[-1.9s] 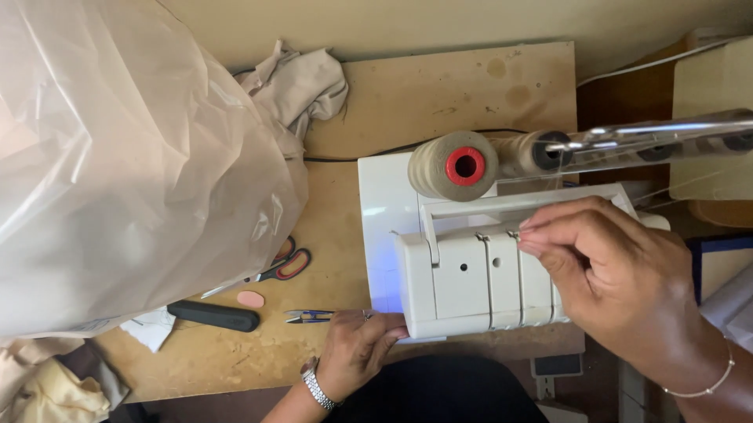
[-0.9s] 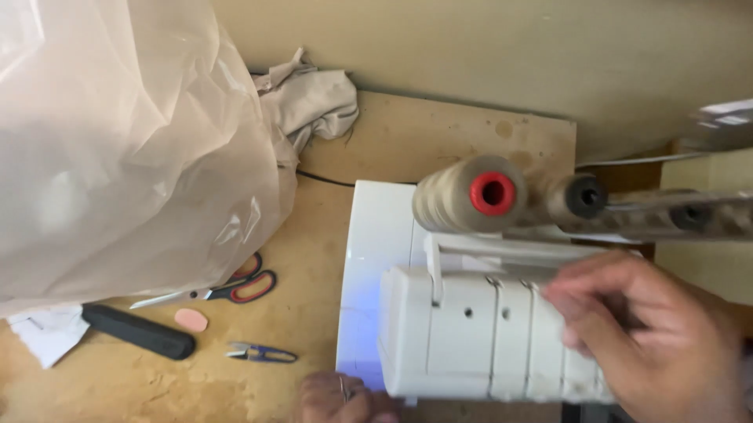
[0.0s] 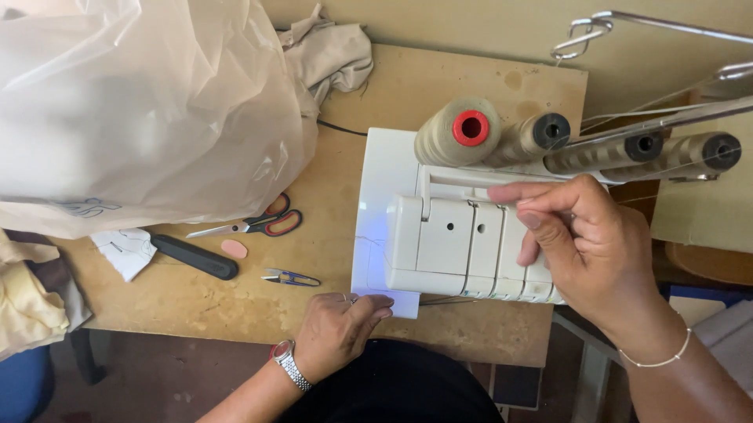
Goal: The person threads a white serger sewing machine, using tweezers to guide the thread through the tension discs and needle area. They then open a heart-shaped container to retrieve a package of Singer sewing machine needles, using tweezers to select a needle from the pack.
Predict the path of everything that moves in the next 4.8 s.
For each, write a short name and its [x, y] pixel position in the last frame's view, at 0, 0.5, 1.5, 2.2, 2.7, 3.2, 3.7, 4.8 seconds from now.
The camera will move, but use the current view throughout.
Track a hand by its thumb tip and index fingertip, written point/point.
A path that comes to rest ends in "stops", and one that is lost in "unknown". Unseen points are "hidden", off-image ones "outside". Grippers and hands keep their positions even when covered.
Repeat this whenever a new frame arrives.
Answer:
beige thread cone with red core: [459, 134] [459, 134] [459, 134] [459, 134] [459, 134] [459, 134] [459, 134] [566, 150]
left hand: [386, 312]/[385, 303] [376, 302]/[391, 288] [377, 322]/[404, 316] [348, 323]/[376, 316] [342, 358]/[354, 353] [332, 355]/[325, 330] [425, 181]/[422, 106] [447, 297]/[464, 222]
right hand: [525, 210]/[532, 217] [512, 204]/[515, 216] [483, 229]/[485, 226] [467, 238]/[474, 234] [393, 389]/[379, 375] [362, 377]/[354, 370] outside [456, 326]/[592, 284]

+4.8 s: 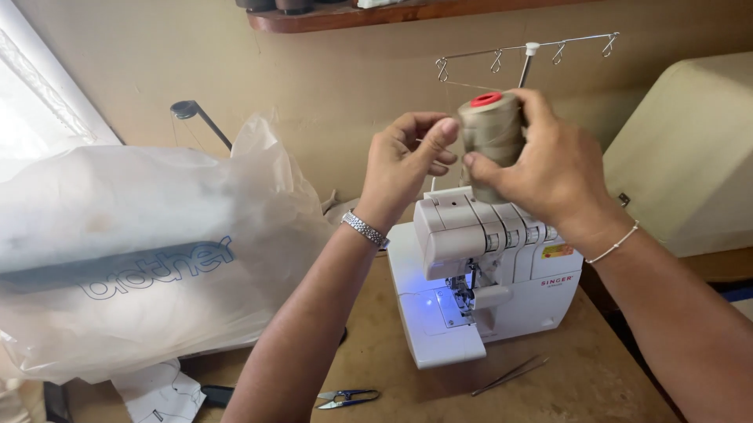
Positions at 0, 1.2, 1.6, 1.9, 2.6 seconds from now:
beige thread cone with red core: [491, 143] [445, 153] [440, 170] [440, 167] [435, 174]
left hand: [450, 129]/[445, 123] [404, 190]/[422, 171] [408, 201]/[417, 187] [416, 201]/[416, 182] [411, 209]/[414, 192]
right hand: [469, 158]/[505, 102] [437, 164]/[456, 121] [441, 176]/[453, 131] [446, 169]/[446, 133] [460, 176]/[447, 146]

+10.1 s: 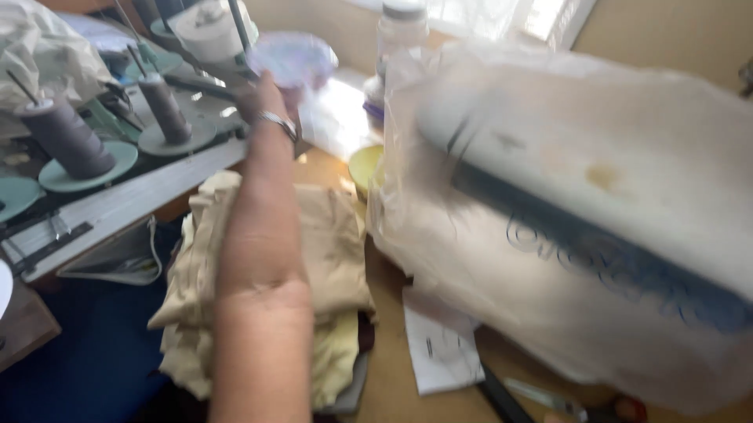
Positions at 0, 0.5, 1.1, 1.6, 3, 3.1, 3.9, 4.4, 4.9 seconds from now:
heart-shaped box base: [294, 85] outside outside outside outside outside outside outside outside
heart-shaped lid with clear window: [291, 56] outside outside outside outside outside [443, 382] stops
left hand: [270, 75]/[258, 90] outside outside outside outside outside outside outside outside

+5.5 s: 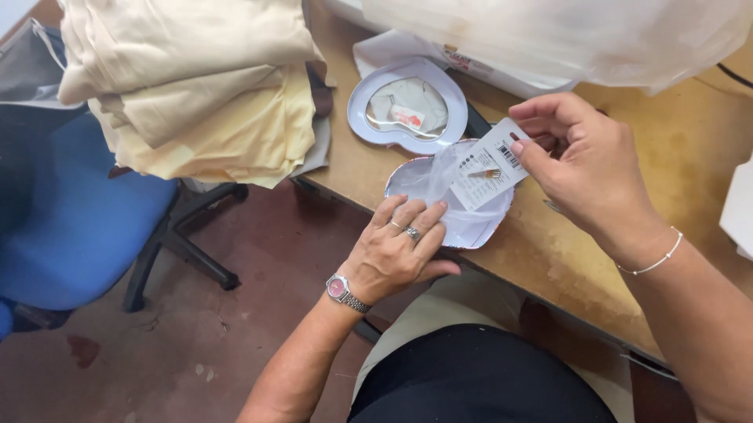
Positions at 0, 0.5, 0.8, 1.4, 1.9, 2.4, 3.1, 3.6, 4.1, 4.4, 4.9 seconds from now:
heart-shaped box base: [451, 200] [478, 219] stops
small clear plastic bag: [461, 190] [504, 227] stops
Singer needle pack: [488, 166] [482, 163] [479, 156] [501, 199] [511, 209] [523, 186] [493, 159] [491, 163] [489, 160] [486, 159] [474, 158]
blue thread snips: [590, 220] [590, 220] [590, 220] [590, 220] [590, 220] [590, 220] [590, 220] [590, 220] [590, 220] [590, 220] [573, 221]
left hand: [467, 268]/[435, 229] [477, 186]/[467, 162] [469, 179]/[462, 155] [460, 189]/[475, 201] [460, 216]/[472, 216] [503, 230]/[492, 215] [466, 187]/[452, 160] [470, 192]/[455, 170] [473, 193]/[457, 164] [471, 194]/[459, 161] [471, 187]/[454, 152]
right hand: [514, 145]/[511, 119] [518, 147]/[533, 119] [499, 160]/[506, 155] [529, 179]/[544, 170] [550, 197]/[540, 214] [540, 195]/[572, 152] [504, 178]/[512, 175] [490, 189]/[503, 189] [490, 180]/[498, 177] [492, 179]/[497, 179] [586, 239]/[583, 216]

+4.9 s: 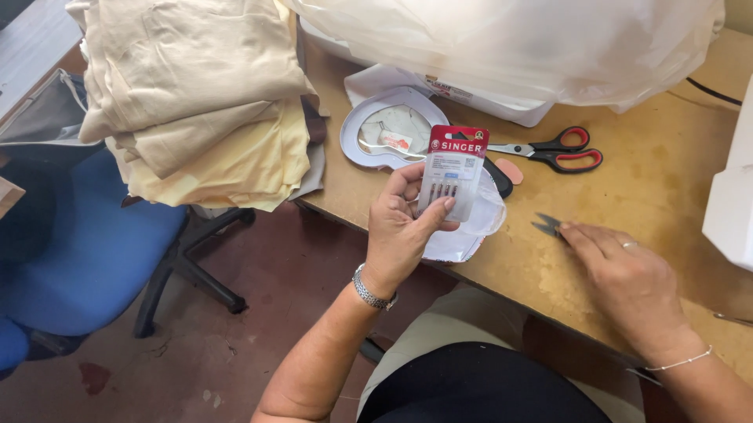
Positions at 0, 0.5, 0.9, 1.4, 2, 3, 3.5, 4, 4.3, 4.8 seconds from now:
Singer needle pack: [452, 174] [459, 180] [462, 184] [464, 187] [465, 188] [468, 194] [470, 196] [466, 190] [462, 181] [467, 177]
blue thread snips: [559, 230] [523, 213] [498, 194] [494, 198] [488, 201] [487, 207] [491, 203] [491, 205] [522, 210] [558, 248]
left hand: [451, 201]/[436, 169] [462, 206]/[443, 175] [463, 209]/[443, 177] [466, 212]/[448, 178] [468, 216]/[452, 176] [467, 221]/[452, 183] [469, 220]/[460, 179] [465, 216]/[452, 178] [458, 207]/[442, 172] [453, 208]/[448, 170]
right hand: [573, 248]/[568, 226] [521, 217]/[520, 183] [499, 204]/[503, 178] [499, 203]/[500, 178] [491, 212]/[502, 193] [494, 205]/[502, 195] [502, 202]/[503, 192] [496, 214]/[504, 203] [521, 230]/[531, 199] [528, 234]/[532, 222]

